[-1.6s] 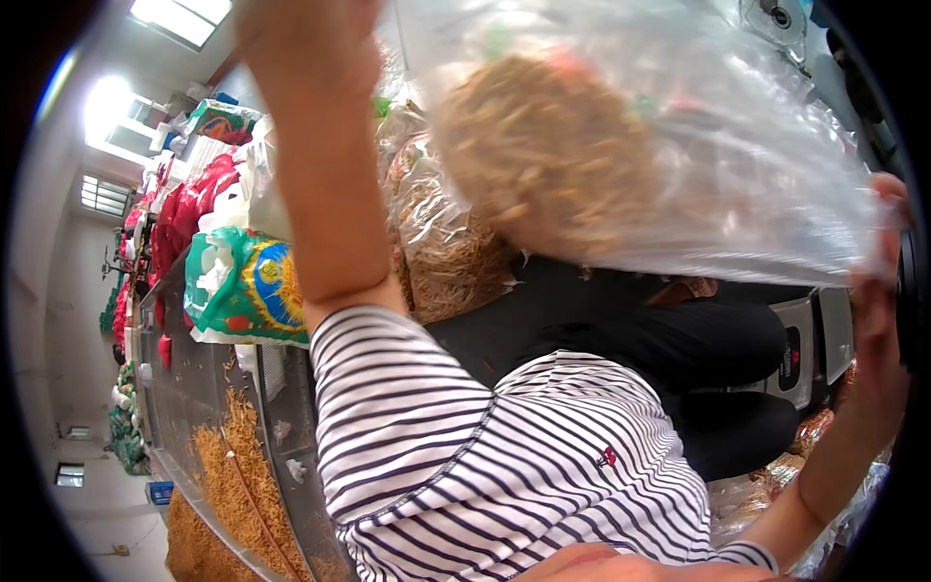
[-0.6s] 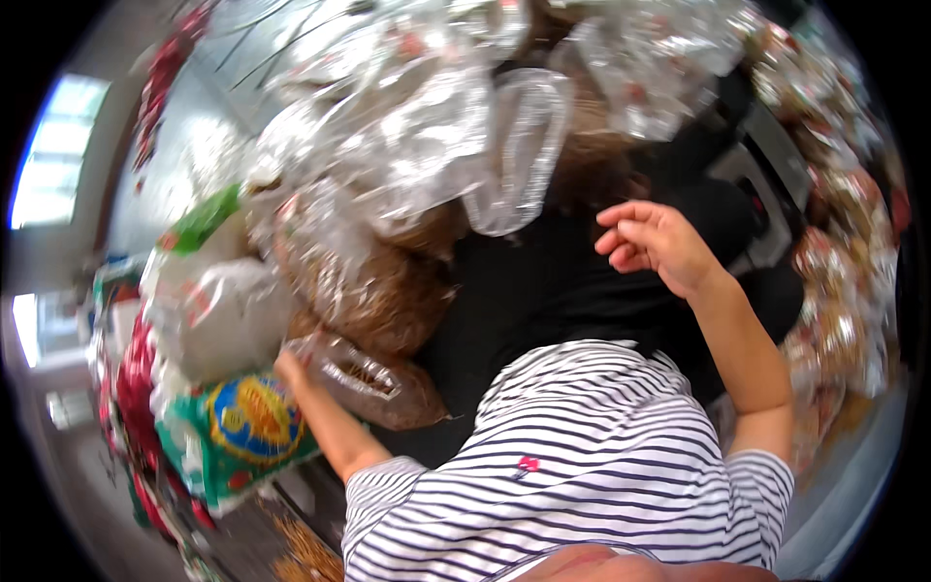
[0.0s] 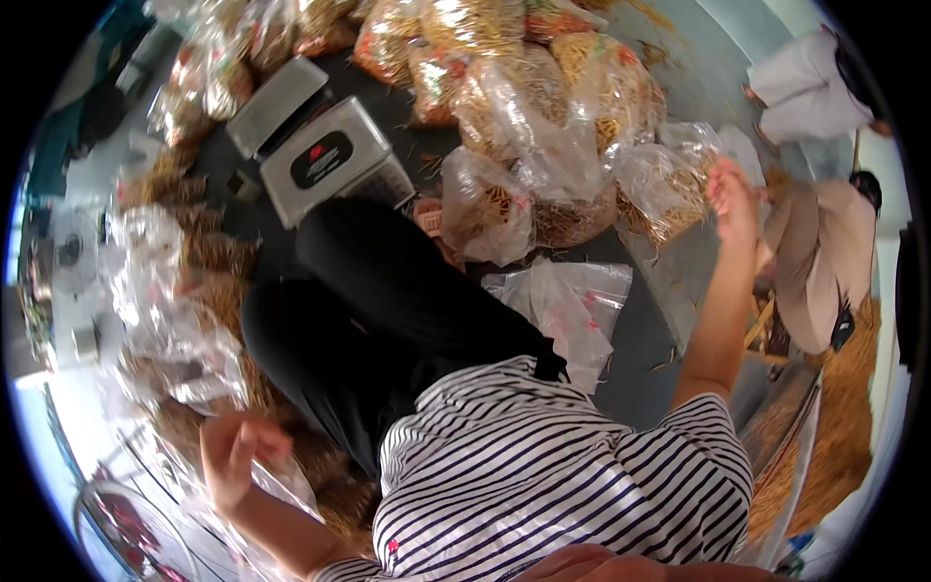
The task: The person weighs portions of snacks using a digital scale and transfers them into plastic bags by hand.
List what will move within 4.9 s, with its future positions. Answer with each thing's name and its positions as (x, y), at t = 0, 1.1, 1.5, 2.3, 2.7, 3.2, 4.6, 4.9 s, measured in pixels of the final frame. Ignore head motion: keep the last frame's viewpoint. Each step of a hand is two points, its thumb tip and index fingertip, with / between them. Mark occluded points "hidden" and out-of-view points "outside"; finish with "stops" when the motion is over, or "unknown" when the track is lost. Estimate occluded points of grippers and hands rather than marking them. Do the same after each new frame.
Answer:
clear plastic bag of snack sticks: (473, 22) outside (469, 3) (456, 18) (442, 2) (296, 94) (292, 152) (289, 152)
left hand: (246, 438)/(273, 452) (394, 101)/(400, 110) (333, 87)/(337, 94) outside outside (194, 71)/(209, 66) (221, 146)/(227, 155) (212, 148)/(221, 158)
right hand: (721, 163)/(717, 152) outside outside outside outside (336, 11)/(339, 24) (289, 159)/(274, 147) (304, 168)/(273, 169)

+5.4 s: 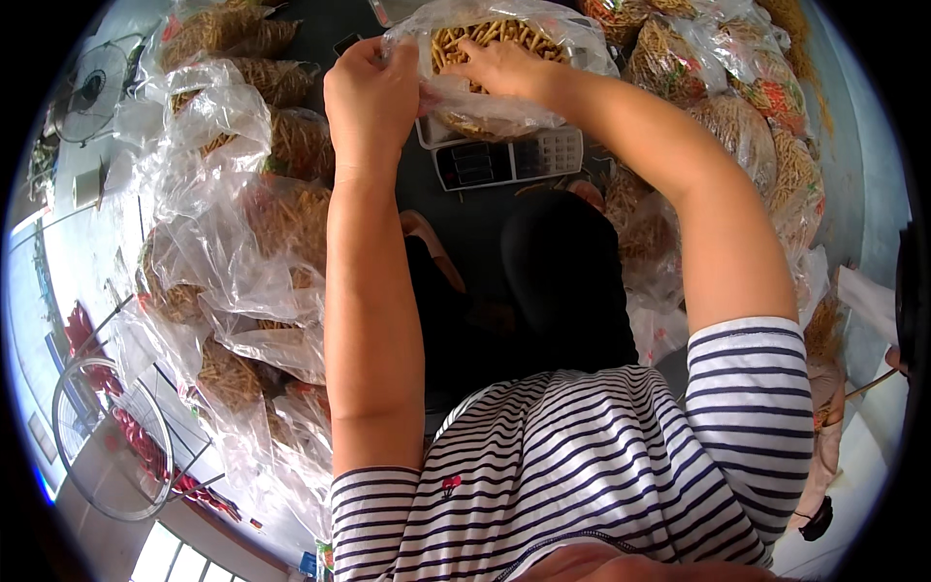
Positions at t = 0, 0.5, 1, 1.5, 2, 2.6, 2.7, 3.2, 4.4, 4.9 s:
partly filled clear bag of snack sticks: (647, 240) (647, 240) (647, 240) (657, 246) (623, 228) (646, 237) stops
handful of snack sticks: hidden (492, 39) (535, 24) (775, 239) (632, 249) hidden hidden hidden hidden hidden
left hand: (410, 43)/(407, 56) (412, 50)/(383, 56) (417, 36)/(392, 45) (683, 253)/(664, 211) (647, 233)/(642, 216) (668, 238)/(663, 219) (624, 161)/(620, 157) (311, 72)/(323, 67) (303, 97)/(332, 76) (304, 103)/(333, 82)
right hand: (487, 76)/(445, 73) (515, 76)/(497, 35) (534, 49)/outside (755, 265)/(782, 223) (622, 247)/(612, 237) (669, 293)/(669, 280) (714, 294)/(713, 278) (480, 37)/(455, 28) (517, 76)/(491, 58) (453, 51)/(453, 36)

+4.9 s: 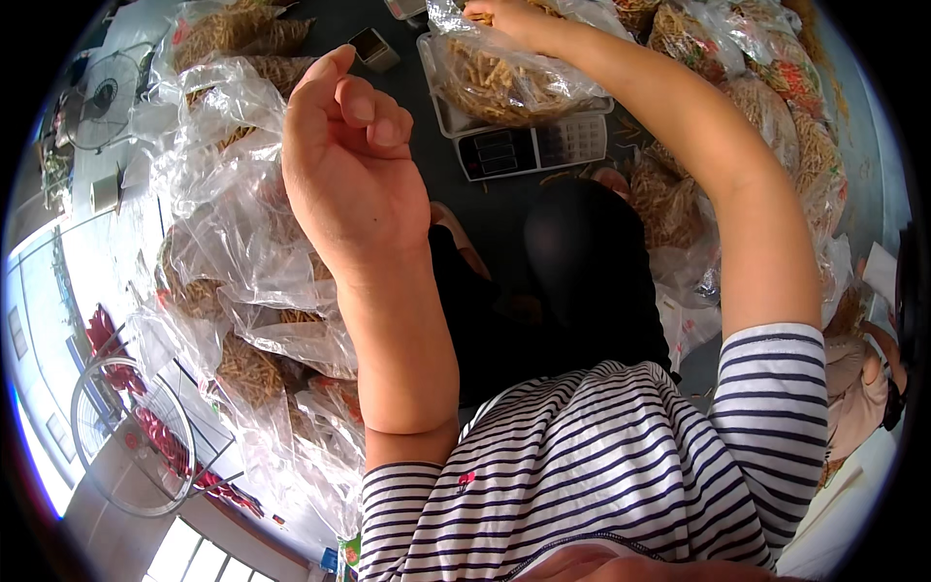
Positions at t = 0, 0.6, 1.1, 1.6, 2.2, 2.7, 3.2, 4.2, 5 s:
partly filled clear bag of snack sticks: (673, 215) (673, 215) (673, 215) (682, 216) (695, 235) (688, 210) (692, 214) stops
handful of snack sticks: hidden (544, 28) (785, 251) hidden hidden hidden hidden hidden hidden
left hand: (317, 78)/(347, 57) (332, 70)/(356, 52) (720, 264)/(688, 220) (699, 272)/(696, 258) (679, 267)/(667, 255) (678, 279)/(680, 260) (683, 284)/(685, 270) (683, 290)/(690, 266) (678, 294)/(686, 270)
right hand: (469, 38)/(468, 24) (506, 1)/outside (780, 256)/(785, 217) (658, 227)/(663, 202) (645, 51)/(623, 37) (507, 89)/(464, 39) (516, 88)/(482, 61) (499, 27)/(501, 9) (487, 26)/(491, 11)

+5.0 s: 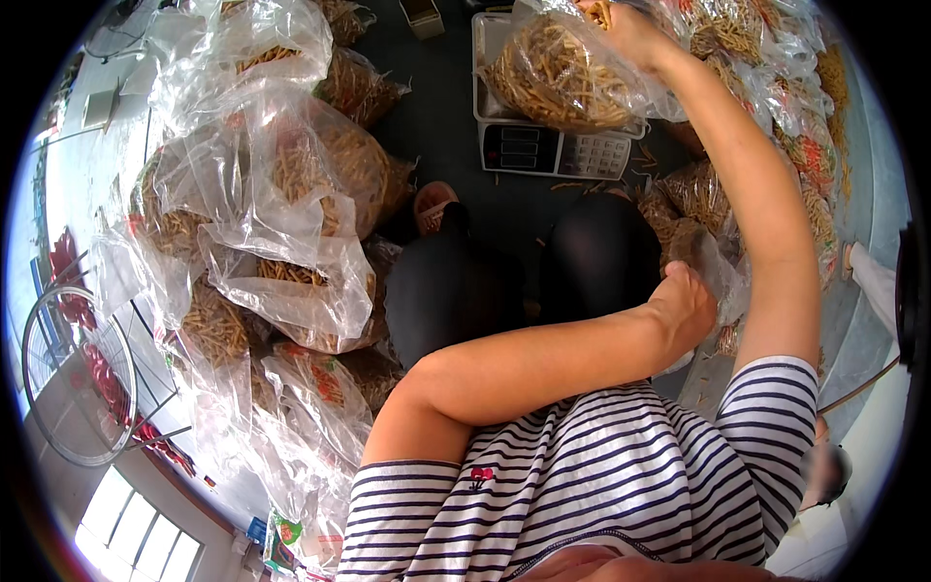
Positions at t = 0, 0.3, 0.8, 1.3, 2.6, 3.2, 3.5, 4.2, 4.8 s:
clear plastic bag of snack sticks: (564, 73) (564, 73) (564, 73) (564, 73) (564, 73) (564, 73) (564, 73) (576, 54) (515, 42)
partly filled clear bag of snack sticks: (698, 256) (696, 256) (699, 264) (686, 261) (670, 265) stops
handful of snack sticks: (596, 15) (594, 12) (597, 8) (779, 307) (759, 152) (781, 165) hidden hidden hidden
left hand: (679, 323)/(690, 302) (678, 330)/(690, 302) (678, 317)/(685, 304) (702, 345)/(697, 302) (641, 338)/(651, 310) (588, 321)/(605, 290) (570, 243)/(577, 213) (538, 19)/(493, 15) (163, 262)/(135, 246)
right hand: (567, 25)/(572, 13) (571, 23)/(582, 10) (603, 20)/(606, 4) (770, 305)/(775, 282) (757, 166)/(747, 127) (768, 176)/(765, 143) (694, 302)/(690, 295) (712, 105)/(715, 89) outside

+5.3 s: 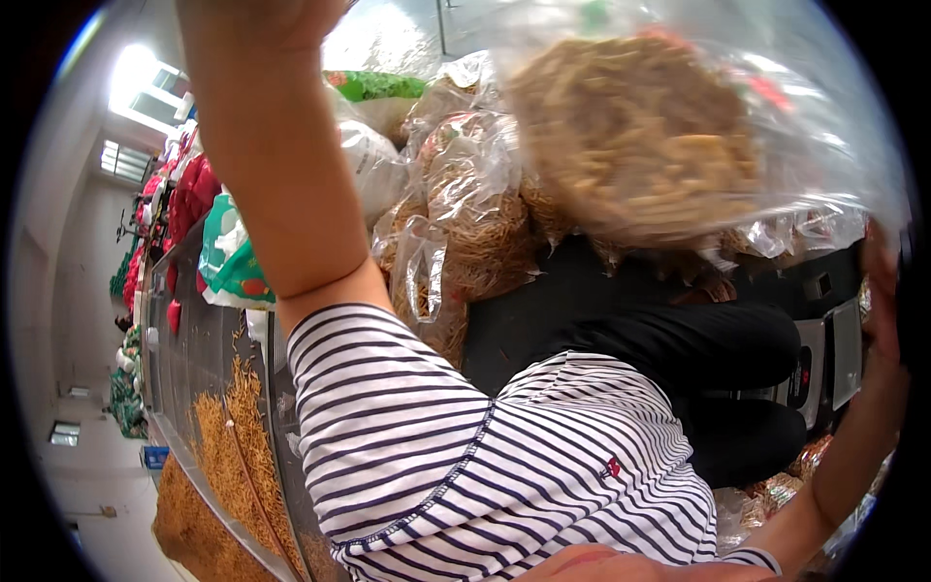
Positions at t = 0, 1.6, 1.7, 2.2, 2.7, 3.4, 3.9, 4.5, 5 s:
bag of snack sticks with red and green print: (721, 544) (721, 544) (721, 544) (725, 546) (735, 551) (755, 557) (835, 449) (831, 378) (831, 392)

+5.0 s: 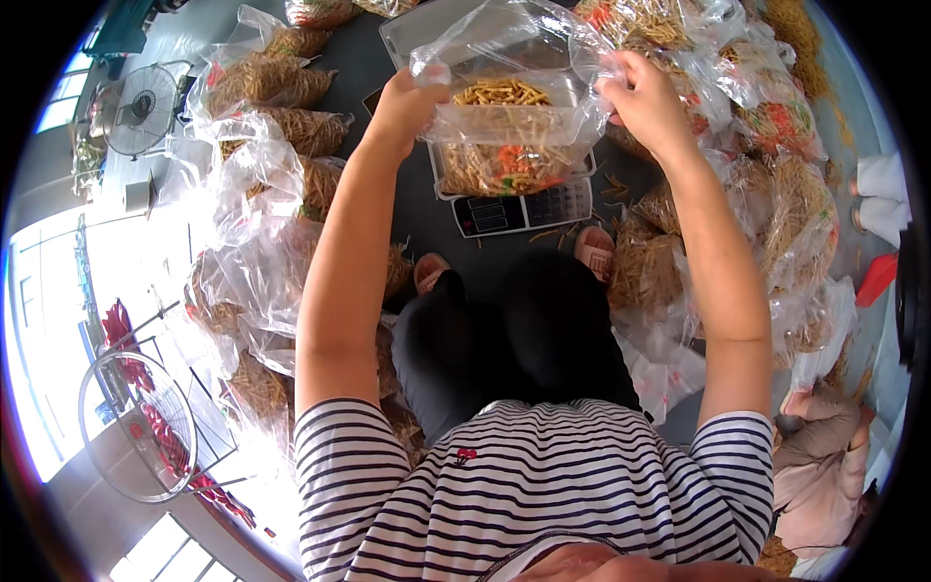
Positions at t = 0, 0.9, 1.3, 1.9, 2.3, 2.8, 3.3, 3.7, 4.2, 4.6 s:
bag of snack sticks with red and green print: (509, 134) (496, 145) (510, 140) (513, 133) (518, 131) (502, 152) stops
left hand: (442, 93)/(441, 77) (373, 102)/(361, 121) (438, 123)/(442, 119) (458, 128)/(442, 109) (456, 138)/(432, 123) (366, 102)/(349, 115) (376, 105)/(358, 110) (376, 105)/(372, 113) (370, 111)/(372, 120) (374, 114)/(375, 122)
right hand: (605, 80)/(605, 57) (744, 168)/(728, 142) (506, 106)/(484, 92) (492, 156)/(470, 130) (488, 123)/(478, 107) (507, 106)/(494, 84) (519, 101)/(497, 82) (512, 96)/(491, 80) (513, 96)/(488, 79) (510, 107)/(490, 82)

